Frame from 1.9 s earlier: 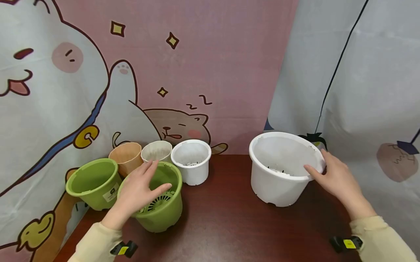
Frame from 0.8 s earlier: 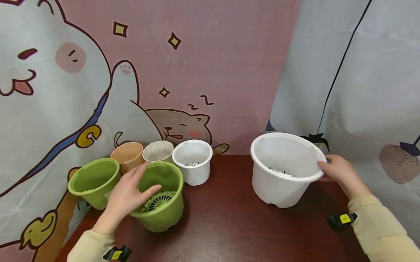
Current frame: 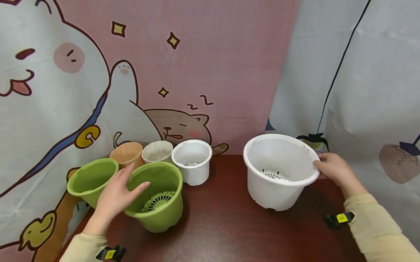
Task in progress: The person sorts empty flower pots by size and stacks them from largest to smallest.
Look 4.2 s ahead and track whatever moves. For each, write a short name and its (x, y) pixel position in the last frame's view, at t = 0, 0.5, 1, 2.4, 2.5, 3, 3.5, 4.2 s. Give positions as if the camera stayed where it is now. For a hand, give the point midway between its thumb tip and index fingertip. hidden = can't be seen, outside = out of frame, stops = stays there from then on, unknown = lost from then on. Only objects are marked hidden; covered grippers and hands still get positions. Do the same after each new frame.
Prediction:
large white flower pot: (280, 172) (262, 175) (249, 180) (235, 183) stops
large green flower pot: (154, 197) (154, 197) (154, 197) (154, 197) (154, 197) (153, 197) (152, 196) (149, 186)
left hand: (145, 173) (134, 174) (129, 176) (131, 188) (131, 189) (130, 190) (128, 189) (124, 180)
right hand: (321, 162) (301, 162) (286, 164) (270, 166) stops

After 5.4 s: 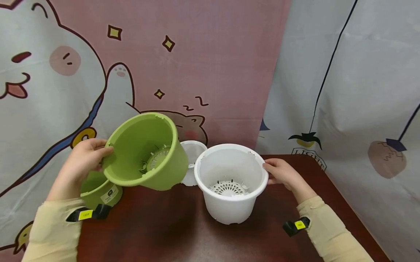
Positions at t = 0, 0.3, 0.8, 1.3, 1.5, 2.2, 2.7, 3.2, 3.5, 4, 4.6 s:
large white flower pot: (231, 183) (231, 183) (230, 183) (231, 184) (231, 184) (230, 190) (230, 196) (230, 200) stops
large green flower pot: (146, 152) (149, 142) (167, 134) (185, 134) (193, 134) (214, 141) (223, 149) (229, 159) (230, 162) (231, 165) (232, 168)
left hand: (118, 146) (121, 135) (140, 126) (159, 124) (167, 123) (190, 126) (199, 133) (207, 143) (209, 148) (210, 153) (209, 158)

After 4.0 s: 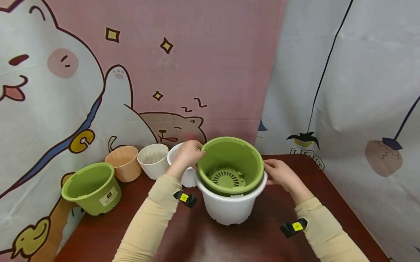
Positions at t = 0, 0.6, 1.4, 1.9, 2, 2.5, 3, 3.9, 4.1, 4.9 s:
left hand: (209, 153) (208, 159) (209, 159) (208, 155) (208, 153) (203, 151) (194, 154) (174, 155) (173, 157) (175, 162)

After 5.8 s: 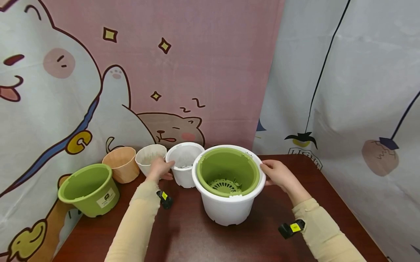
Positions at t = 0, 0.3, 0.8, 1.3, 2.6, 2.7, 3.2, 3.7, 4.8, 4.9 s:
small white flower pot with rim: (183, 164) (184, 164) (184, 165) (183, 163) (177, 139) (177, 137) (178, 130) (179, 125) (195, 120) (197, 121)
left hand: (176, 164) (178, 164) (175, 167) (173, 167) (163, 147) (163, 146) (162, 140) (162, 136) (174, 127) (177, 127)

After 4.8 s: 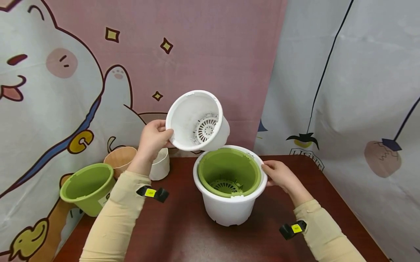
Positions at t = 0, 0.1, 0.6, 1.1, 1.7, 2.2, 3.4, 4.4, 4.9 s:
small white flower pot with rim: (198, 121) (200, 122) (212, 128) (218, 136) (222, 147) (226, 155) (228, 164) (229, 167) (231, 169)
left hand: (176, 127) (178, 127) (189, 130) (195, 134) (201, 140) (207, 146) (210, 158) stops

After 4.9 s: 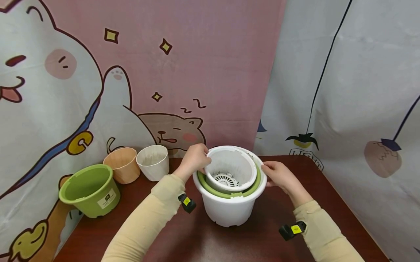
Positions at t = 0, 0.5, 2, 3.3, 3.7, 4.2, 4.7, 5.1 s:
left hand: (212, 158) (213, 158) (206, 155) (185, 166) (174, 169) (158, 172) (136, 174) (124, 178)

